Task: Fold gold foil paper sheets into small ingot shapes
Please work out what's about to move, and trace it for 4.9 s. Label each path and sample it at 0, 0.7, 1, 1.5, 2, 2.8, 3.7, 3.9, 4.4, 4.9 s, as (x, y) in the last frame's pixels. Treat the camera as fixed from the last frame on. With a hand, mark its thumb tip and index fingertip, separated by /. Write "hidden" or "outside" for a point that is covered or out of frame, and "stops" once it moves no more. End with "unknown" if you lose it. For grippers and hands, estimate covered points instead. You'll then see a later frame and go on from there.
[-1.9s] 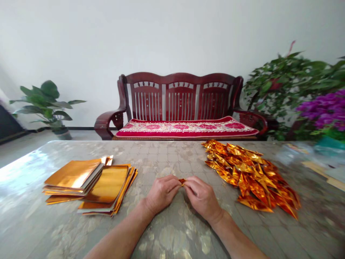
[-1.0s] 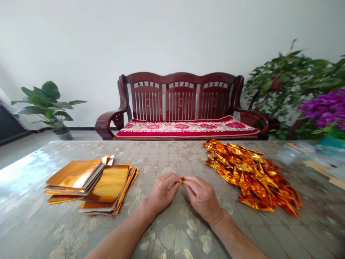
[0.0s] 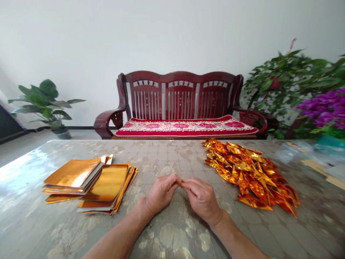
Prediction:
left hand: (178, 184)/(179, 186) (173, 177)/(177, 178) (176, 179)/(180, 179) (178, 180)/(182, 183) (178, 177)/(181, 180) (178, 178)/(181, 180) (177, 176)/(181, 174) (178, 176)/(181, 178) (179, 179)/(181, 181) (178, 179)/(180, 183)
right hand: (187, 186)/(179, 186) (193, 183)/(179, 177) (191, 182)/(179, 178) (188, 182)/(181, 182) (189, 183)/(182, 180) (186, 183)/(184, 176) (189, 178)/(186, 177) (189, 179)/(186, 177) (187, 180)/(183, 182) (187, 181)/(183, 185)

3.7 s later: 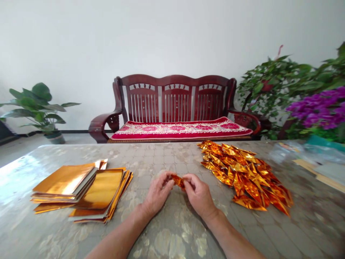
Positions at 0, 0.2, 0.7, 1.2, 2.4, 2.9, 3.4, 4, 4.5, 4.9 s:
small folded gold foil paper: (178, 181) (179, 181) (177, 187) (177, 189) (178, 191) (177, 187) (175, 186) (177, 182) (176, 182) (176, 185)
left hand: (173, 180)/(177, 177) (174, 179)/(177, 181) (175, 182)/(177, 185) (174, 182)/(176, 186) (175, 185)/(175, 191) (174, 186)/(175, 187) (173, 185)/(173, 183) (175, 181)/(170, 179) (168, 176)/(174, 174) (168, 187)/(175, 184)
right hand: (185, 181)/(182, 180) (185, 182)/(182, 180) (183, 183)/(179, 186) (183, 184)/(179, 188) (183, 185)/(182, 191) (182, 186)/(179, 187) (180, 186)/(179, 180) (185, 187)/(177, 180) (184, 184)/(179, 185) (184, 185)/(179, 186)

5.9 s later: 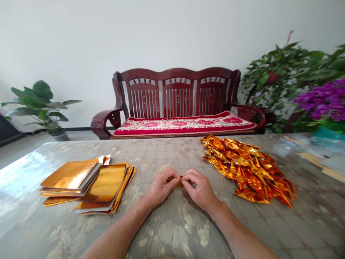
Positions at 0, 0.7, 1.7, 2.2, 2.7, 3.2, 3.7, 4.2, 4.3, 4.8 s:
small folded gold foil paper: (181, 181) (180, 182) (175, 176) (178, 179) (178, 181) (179, 180) (180, 179) (179, 182) (180, 182) (180, 185)
left hand: (179, 178)/(179, 182) (177, 179)/(179, 181) (171, 177)/(172, 176) (171, 174)/(175, 178) (171, 182)/(177, 181) (175, 181)/(179, 182) (176, 180)/(179, 182) (175, 182)/(178, 185) (175, 183)/(178, 186) (175, 185)/(178, 188)
right hand: (184, 180)/(182, 184) (184, 180)/(182, 184) (187, 182)/(178, 176) (187, 182)/(179, 180) (185, 183)/(181, 182) (185, 182)/(181, 184) (186, 182)/(181, 182) (185, 183)/(180, 184) (185, 183)/(181, 185) (185, 185)/(181, 189)

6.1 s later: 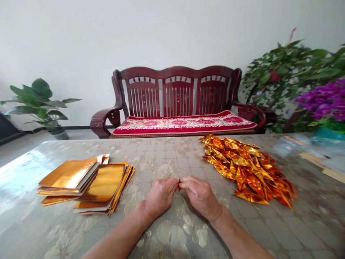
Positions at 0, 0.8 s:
small folded gold foil paper: (179, 184) (179, 177)
left hand: (175, 184)/(176, 192) (173, 178)/(177, 180)
right hand: (186, 185)/(179, 189) (188, 179)/(182, 178)

